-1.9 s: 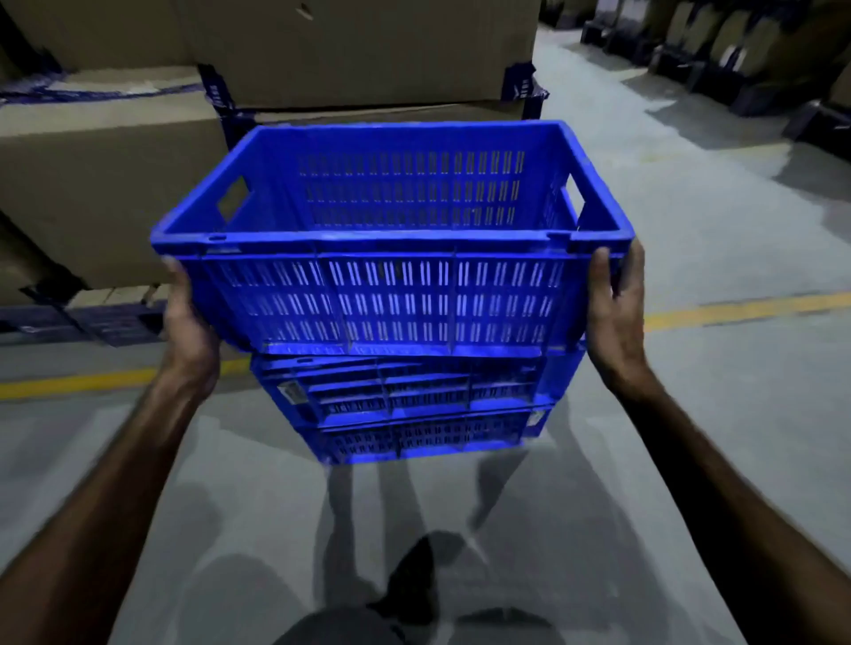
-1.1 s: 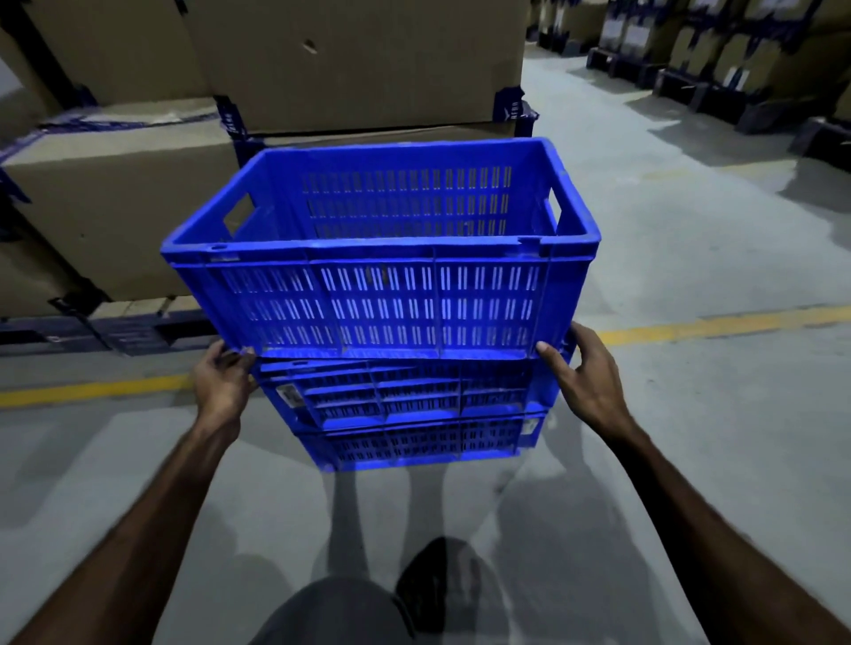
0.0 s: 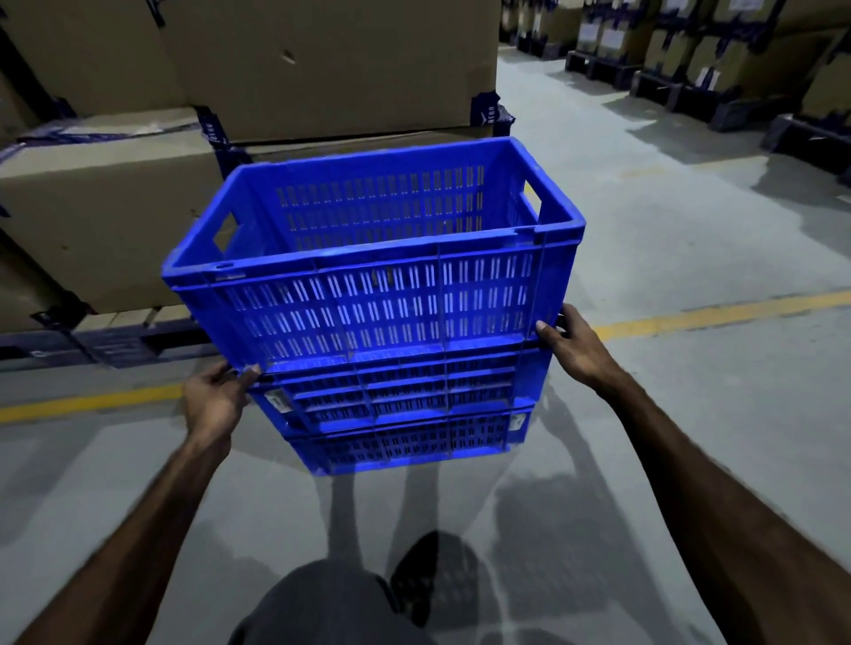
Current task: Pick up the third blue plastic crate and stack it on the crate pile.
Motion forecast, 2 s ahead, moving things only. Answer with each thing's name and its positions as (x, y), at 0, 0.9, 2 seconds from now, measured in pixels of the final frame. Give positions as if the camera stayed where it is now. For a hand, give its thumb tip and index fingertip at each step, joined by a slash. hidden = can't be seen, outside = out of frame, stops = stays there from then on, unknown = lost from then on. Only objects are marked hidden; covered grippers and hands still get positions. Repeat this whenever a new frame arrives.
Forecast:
blue plastic crate with solid base: (380, 255) (386, 254) (397, 244)
left hand: (260, 365)/(252, 354) (258, 365)/(255, 361) (372, 161)/(360, 142)
right hand: (535, 318)/(544, 306) (536, 321)/(535, 311) (367, 249)/(380, 239)

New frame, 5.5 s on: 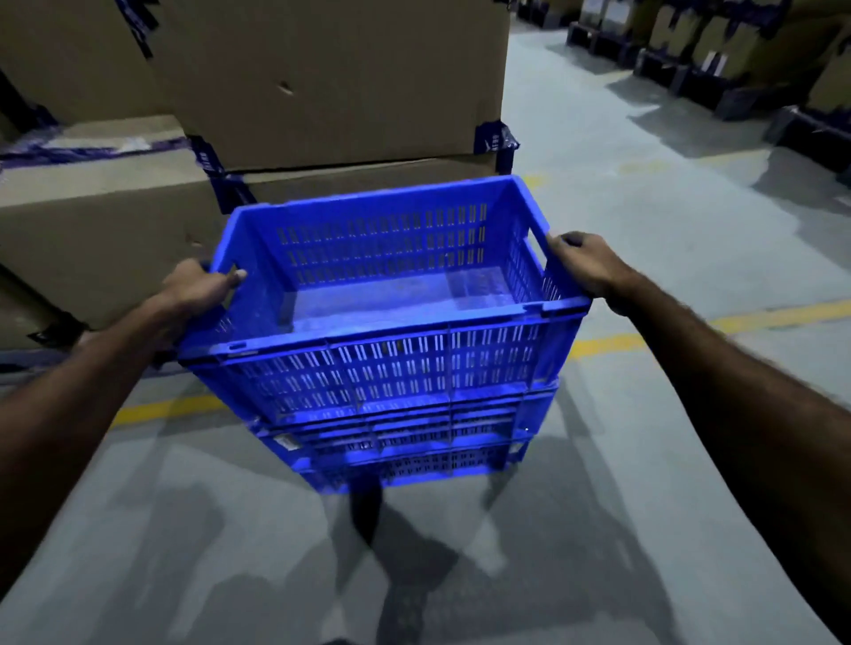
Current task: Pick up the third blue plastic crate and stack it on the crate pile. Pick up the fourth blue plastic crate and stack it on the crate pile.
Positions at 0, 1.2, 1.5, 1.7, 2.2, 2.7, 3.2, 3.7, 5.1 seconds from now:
blue plastic crate with solid base: (388, 303) (411, 269) stops

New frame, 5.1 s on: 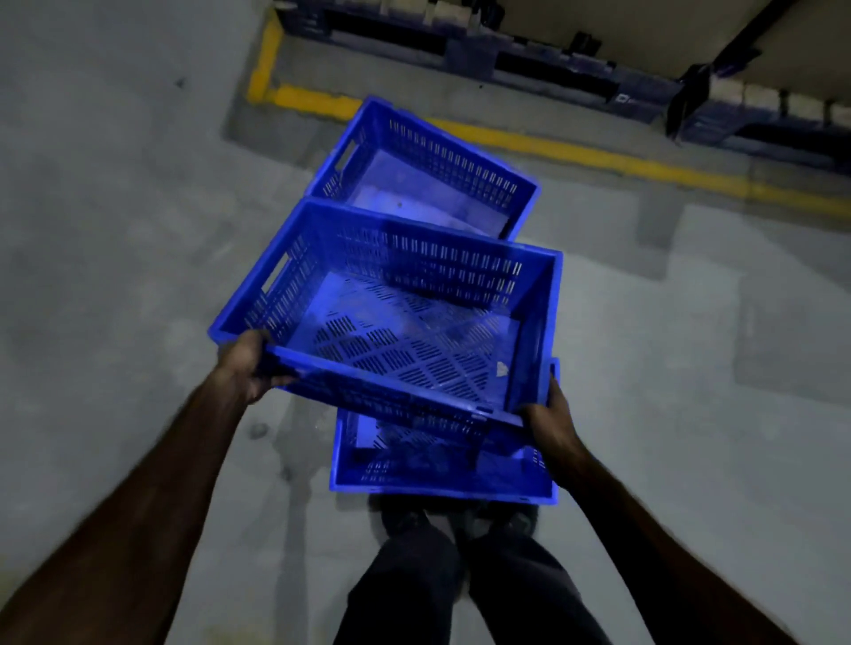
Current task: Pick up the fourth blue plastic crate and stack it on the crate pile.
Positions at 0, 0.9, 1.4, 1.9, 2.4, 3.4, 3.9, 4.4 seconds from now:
blue plastic crate with lattice base: (399, 319) (585, 429) (838, 639) outside outside outside outside outside
left hand: (275, 343)/(280, 338) outside outside outside unknown
right hand: (523, 415)/(522, 376) outside outside unknown

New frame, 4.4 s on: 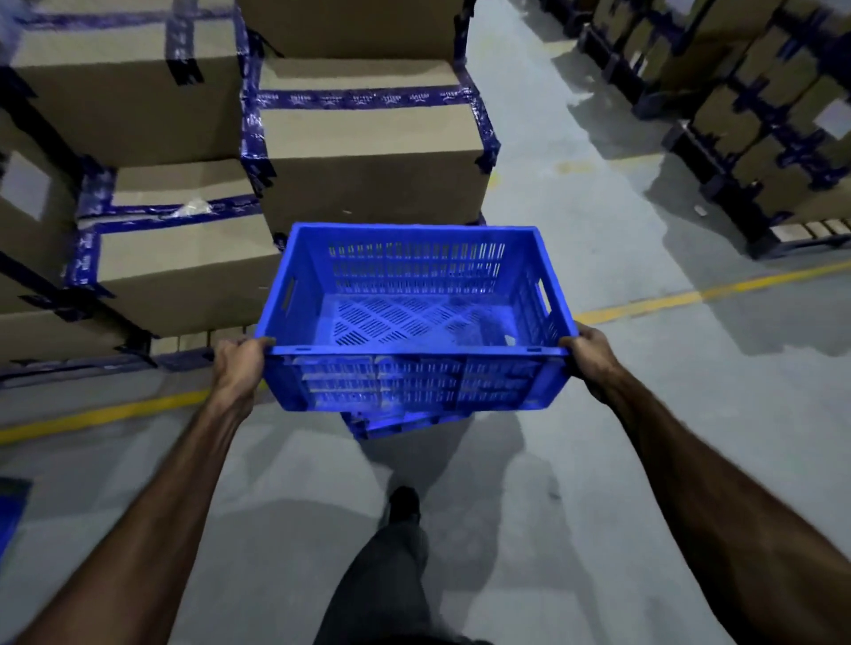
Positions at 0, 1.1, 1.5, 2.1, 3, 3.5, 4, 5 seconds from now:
blue plastic crate with lattice base: (418, 317) (428, 300) (425, 307) (426, 306) (429, 305) (429, 305) (429, 303) (435, 295)
left hand: (272, 339)/(268, 348) (326, 356)/(319, 359) (318, 396)/(306, 367) (329, 414)/(311, 374) (341, 426)/(322, 378) (348, 418)/(326, 379) (347, 422)/(324, 382) (385, 265)/(377, 258)
right hand: (563, 351)/(550, 339) (522, 355)/(527, 337) (542, 362)/(530, 358) (545, 353)/(534, 347) (549, 351)/(539, 345) (551, 351)/(539, 347) (554, 352)/(540, 346) (443, 334)/(449, 338)

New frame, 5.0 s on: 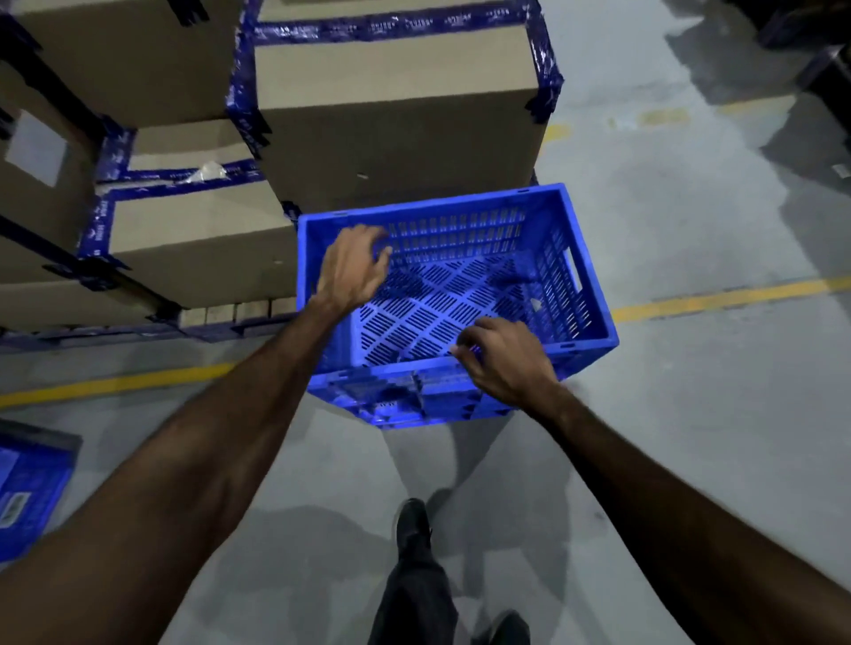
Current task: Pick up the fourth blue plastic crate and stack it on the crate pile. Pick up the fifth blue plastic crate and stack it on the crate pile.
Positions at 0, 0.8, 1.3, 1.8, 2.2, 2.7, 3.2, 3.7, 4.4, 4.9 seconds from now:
blue plastic crate with lattice base: (449, 293) (447, 279) (445, 280) (440, 291) (442, 296) (440, 304) (444, 305) (444, 290) (447, 257) (447, 257)
left hand: (387, 248)/(382, 237) (439, 196)/(415, 216) (438, 195)/(415, 219) (339, 268)/(315, 226) (319, 315)/(303, 318) (318, 315)/(308, 321) (321, 314)/(307, 319) (326, 345)/(304, 335) outside outside
right hand: (456, 346)/(466, 350) (405, 354)/(454, 357) (403, 354)/(446, 357) (519, 284)/(525, 266) (574, 292)/(581, 289) (576, 288)/(586, 295) (571, 285)/(585, 293) (589, 315)/(612, 307) (601, 634)/(607, 557) outside

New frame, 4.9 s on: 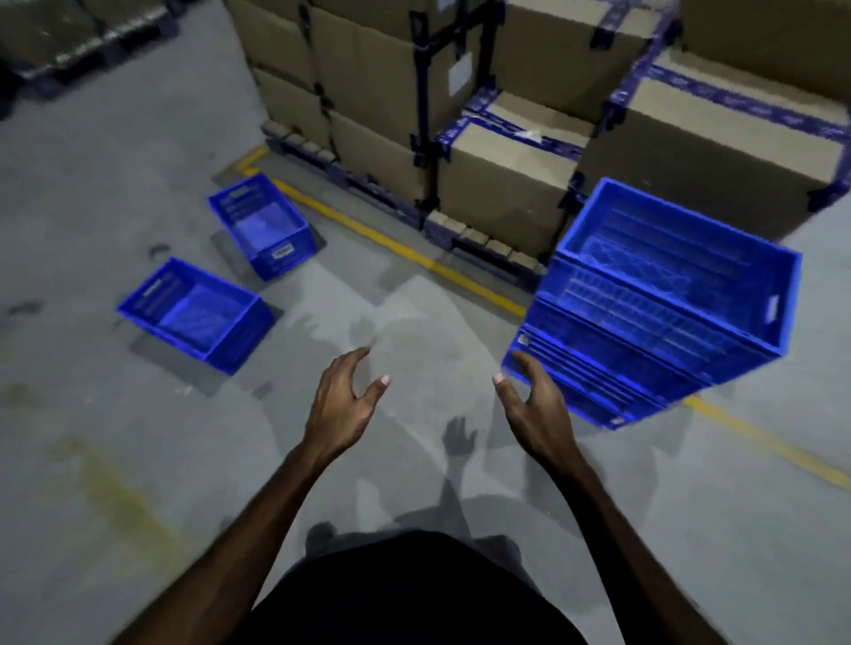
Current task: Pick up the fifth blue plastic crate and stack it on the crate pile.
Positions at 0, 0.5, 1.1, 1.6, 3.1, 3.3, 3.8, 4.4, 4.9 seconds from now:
blue plastic crate with lattice base: (197, 315) (197, 315) (197, 315) (197, 315) (197, 315) (215, 320) (204, 311) (124, 255) (113, 215)
left hand: (386, 377)/(368, 350) (90, 419)/(73, 403) outside outside (124, 282)/(126, 281) (142, 292)/(141, 288) (117, 275)/(129, 273) outside/(6, 185) outside/(10, 137)
right hand: (499, 378)/(514, 356) (226, 373)/(246, 347) (101, 312)/(117, 299) (83, 238)/(100, 234) (200, 313)/(217, 319) (217, 326)/(236, 329) (214, 310)/(228, 309) (119, 233)/(132, 233) (41, 208)/(60, 206)

